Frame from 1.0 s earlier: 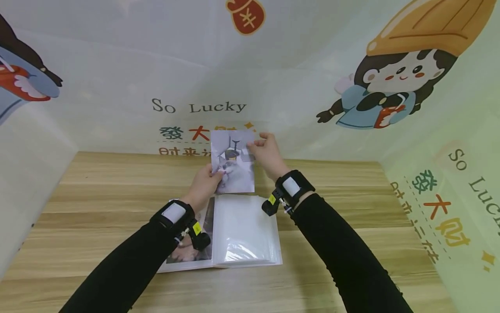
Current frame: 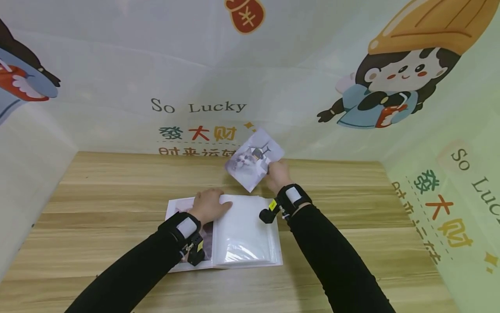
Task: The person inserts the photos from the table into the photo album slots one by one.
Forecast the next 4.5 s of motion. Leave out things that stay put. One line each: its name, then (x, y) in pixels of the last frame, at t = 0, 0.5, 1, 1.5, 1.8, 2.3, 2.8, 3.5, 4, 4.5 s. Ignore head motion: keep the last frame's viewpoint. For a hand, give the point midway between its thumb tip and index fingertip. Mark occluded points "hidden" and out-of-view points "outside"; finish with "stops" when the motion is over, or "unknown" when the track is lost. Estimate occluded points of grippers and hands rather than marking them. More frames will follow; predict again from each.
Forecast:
gray and white cat photo: (255, 159) (243, 161) (239, 162) (235, 163) (236, 165) (242, 171) (245, 174) (243, 173) (240, 179) (238, 189)
right hand: (259, 173) (249, 176) (245, 179) (243, 171) (242, 169) (252, 168) (260, 165) (256, 163) (252, 164) (247, 172)

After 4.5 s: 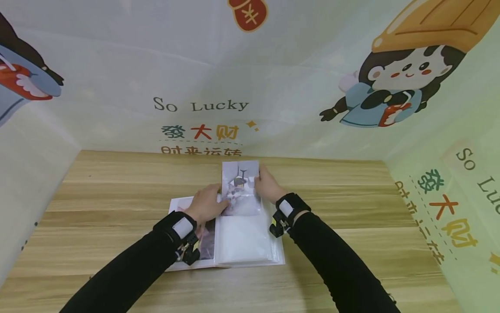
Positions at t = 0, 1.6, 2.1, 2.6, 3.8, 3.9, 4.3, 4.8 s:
gray and white cat photo: (240, 188) (244, 226) (244, 227) (248, 228) stops
left hand: (222, 191) (228, 192) (224, 192) (198, 193) (181, 186) (184, 181) (198, 177) (210, 196)
right hand: (249, 172) (242, 192) (240, 195) (232, 213) (244, 217) (242, 212) (229, 191) (219, 182)

